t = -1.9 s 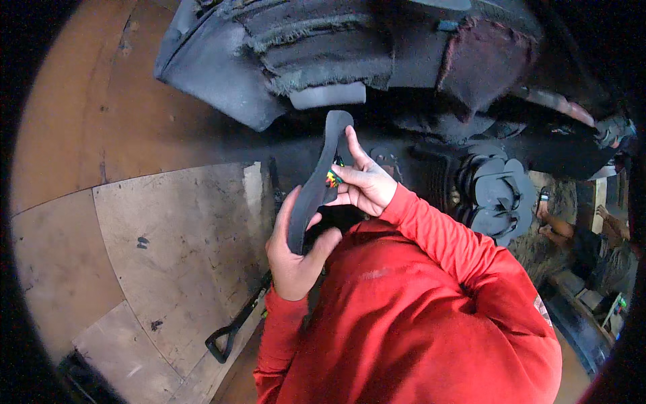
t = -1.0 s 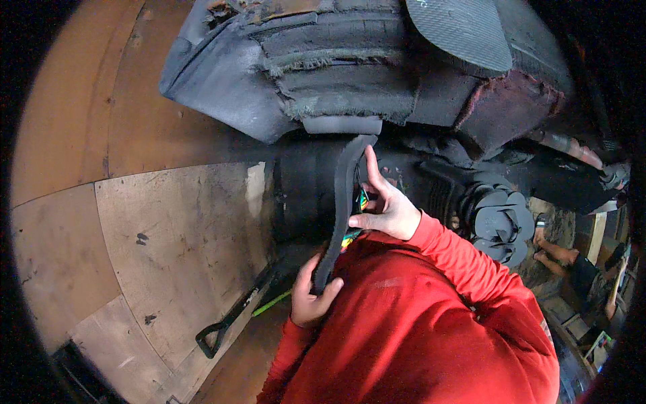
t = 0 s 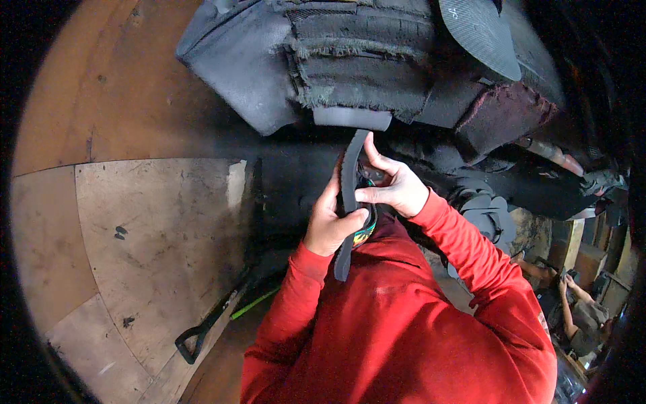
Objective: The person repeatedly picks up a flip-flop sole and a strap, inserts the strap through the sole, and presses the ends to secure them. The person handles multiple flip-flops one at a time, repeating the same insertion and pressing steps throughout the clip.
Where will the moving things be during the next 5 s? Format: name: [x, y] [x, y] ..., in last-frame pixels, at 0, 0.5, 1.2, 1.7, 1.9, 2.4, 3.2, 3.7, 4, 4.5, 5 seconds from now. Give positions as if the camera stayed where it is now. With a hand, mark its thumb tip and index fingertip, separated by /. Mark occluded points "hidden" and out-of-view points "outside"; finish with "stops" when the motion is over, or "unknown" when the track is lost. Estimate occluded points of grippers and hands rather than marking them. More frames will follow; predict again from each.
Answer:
black flip-flop with multicolored strap: [350, 202] [338, 220] [355, 198] [336, 163] [335, 163] [359, 179] [337, 161] [354, 154] [283, 207] [349, 156] [333, 194]
left hand: [363, 212]/[348, 159] [356, 183]/[342, 140] [367, 212]/[355, 165] [350, 166]/[334, 142] [343, 161]/[333, 146] [363, 142]/[351, 146] [349, 151]/[335, 148] [325, 178]/[323, 158] [257, 242]/[256, 203] [341, 174]/[328, 145] [310, 221]/[289, 194]
right hand: [358, 193]/[363, 131] [350, 159]/[338, 149] [357, 188]/[355, 145] [330, 195]/[333, 165] [328, 215]/[330, 163] [351, 195]/[348, 150] [328, 215]/[330, 160] [354, 193]/[324, 175] [320, 271]/[297, 258] [398, 136]/[380, 132] [348, 173]/[344, 145]

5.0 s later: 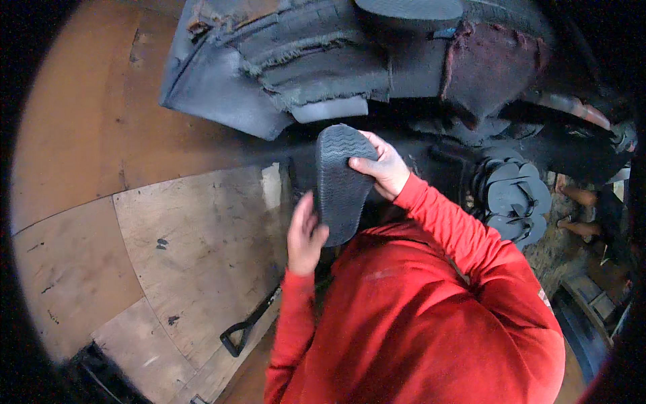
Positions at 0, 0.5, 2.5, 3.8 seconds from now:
black flip-flop with multicolored strap: [341, 184] [350, 152] [372, 179] [357, 163]
left hand: [325, 212]/[305, 190] [352, 148]/[341, 139] [307, 210]/[300, 178] [347, 135]/[342, 127]
right hand: [351, 162]/[345, 135] [368, 184]/[347, 206] [421, 184]/[386, 187] [361, 185]/[363, 136]

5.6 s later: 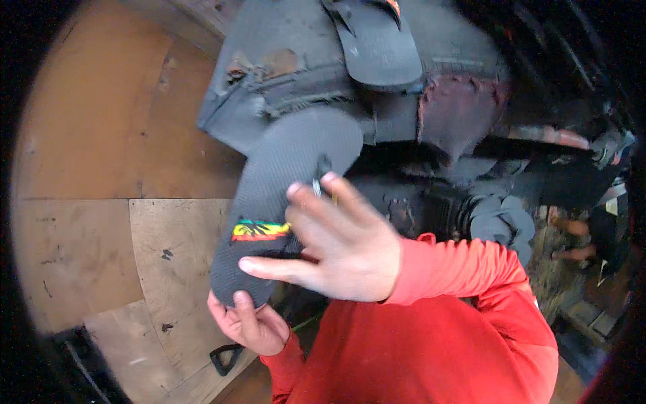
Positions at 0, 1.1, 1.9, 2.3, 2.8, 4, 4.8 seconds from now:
black flip-flop with multicolored strap: [283, 202] [345, 119] [343, 124] [348, 124] [352, 245] [348, 221] [335, 191]
black flip-flop with multicolored strap: [373, 35] [417, 113] [418, 117] [440, 45] stops
left hand: [242, 289]/[220, 268] [353, 204]/[320, 164] [362, 207]/[338, 172] [357, 215]/[345, 183] [297, 268]/[323, 246] [351, 200]/[342, 169] [338, 191]/[330, 177]
right hand: [295, 257]/[275, 227] [417, 204]/[438, 155] [409, 213]/[438, 160] [465, 128]/[483, 103] [376, 205]/[368, 189] [347, 178]/[342, 172] [337, 229]/[333, 184]

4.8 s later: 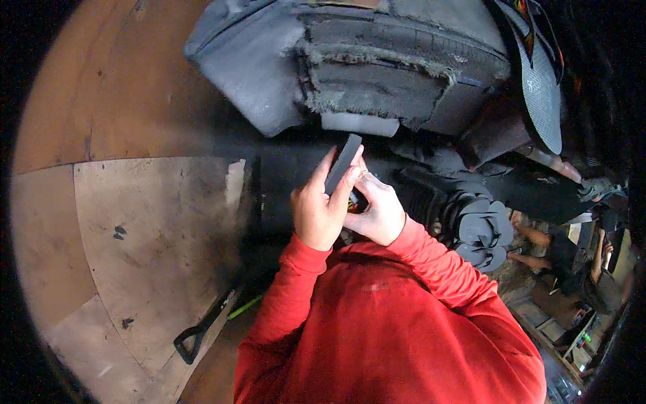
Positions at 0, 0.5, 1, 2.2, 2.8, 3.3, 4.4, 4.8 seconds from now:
black flip-flop with multicolored strap: [343, 170] [360, 180] [344, 159] [347, 154] [351, 159] [342, 155] [400, 130] [398, 95]
left hand: [351, 172]/[338, 151] [360, 149]/[344, 146] [352, 164]/[335, 143] [356, 159]/[343, 151] [353, 173]/[341, 152] [345, 161]/[332, 143] [333, 187]/[287, 121] [373, 201]/[327, 144]
right hand: [337, 214]/[342, 161] [347, 196]/[345, 153] [332, 205]/[337, 165] [333, 216]/[342, 178] [351, 194]/[346, 168] [322, 205]/[337, 156] [418, 171]/[404, 143] [551, 119]/[496, 97]

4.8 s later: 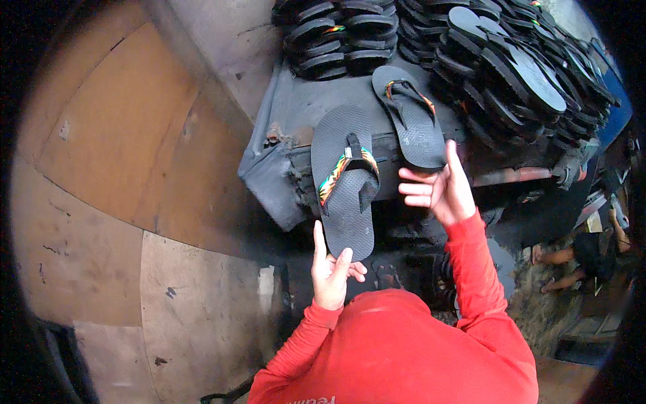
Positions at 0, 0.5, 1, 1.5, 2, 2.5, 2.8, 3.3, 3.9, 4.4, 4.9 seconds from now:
black flip-flop with multicolored strap: [343, 184] [346, 182] [345, 177] [302, 142] stops
black flip-flop with multicolored strap: [410, 116] [402, 170] [404, 176] [393, 230] [353, 247] [331, 237] [360, 237] [335, 231] [312, 256] [326, 279] [331, 272]
left hand: [348, 251]/[318, 225] [359, 248]/[326, 223] [347, 240]/[316, 215] [342, 264]/[340, 251] [335, 246]/[331, 237] [336, 230]/[327, 227] [334, 236]/[328, 231] [300, 241]/[294, 234] [277, 305]/[263, 300] [306, 279]/[328, 266] [339, 257]/[327, 234]
right hand: [448, 148]/[412, 159] [405, 231]/[394, 217] [404, 238]/[390, 225] [412, 266]/[460, 214] [355, 276]/[352, 244] [327, 282]/[337, 246] [365, 266]/[357, 238] [341, 263]/[326, 233] [328, 281]/[302, 267] [355, 313]/[326, 310] [337, 276]/[339, 228]

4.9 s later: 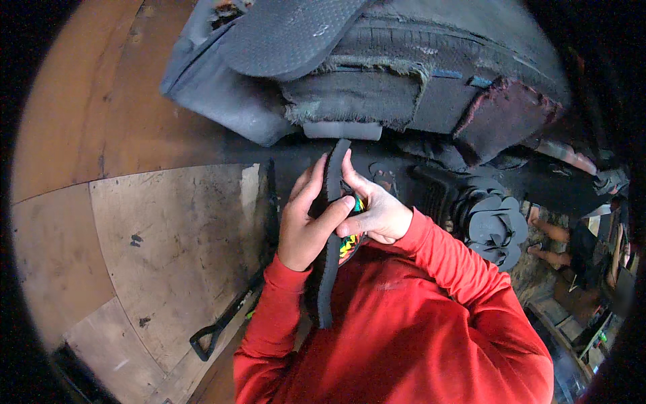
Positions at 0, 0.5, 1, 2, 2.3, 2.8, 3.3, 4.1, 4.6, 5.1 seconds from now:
black flip-flop with multicolored strap: [293, 30] [293, 30] [293, 30] [293, 30] [293, 30] [293, 30] [293, 30] [293, 30] [323, 30] [341, 87]
black flip-flop with multicolored strap: [329, 232] [351, 214] [339, 178] [356, 197] [350, 195] [352, 210] [345, 171] [360, 214] [441, 112] [440, 116]
left hand: [342, 201]/[327, 159] [364, 176]/[357, 143] [344, 180]/[327, 150] [361, 197]/[351, 153] [353, 188]/[340, 150] [357, 160]/[356, 148] [353, 179]/[339, 153] [281, 236]/[279, 186] [286, 128]/[231, 87] [354, 211]/[311, 148]
right hand: [336, 228]/[344, 148] [357, 190]/[349, 148] [337, 225]/[332, 163] [364, 219]/[358, 150] [354, 222]/[348, 154] [355, 194]/[343, 153] [351, 212]/[343, 173] [413, 238]/[409, 198] [444, 210]/[438, 174] [424, 214]/[433, 167]

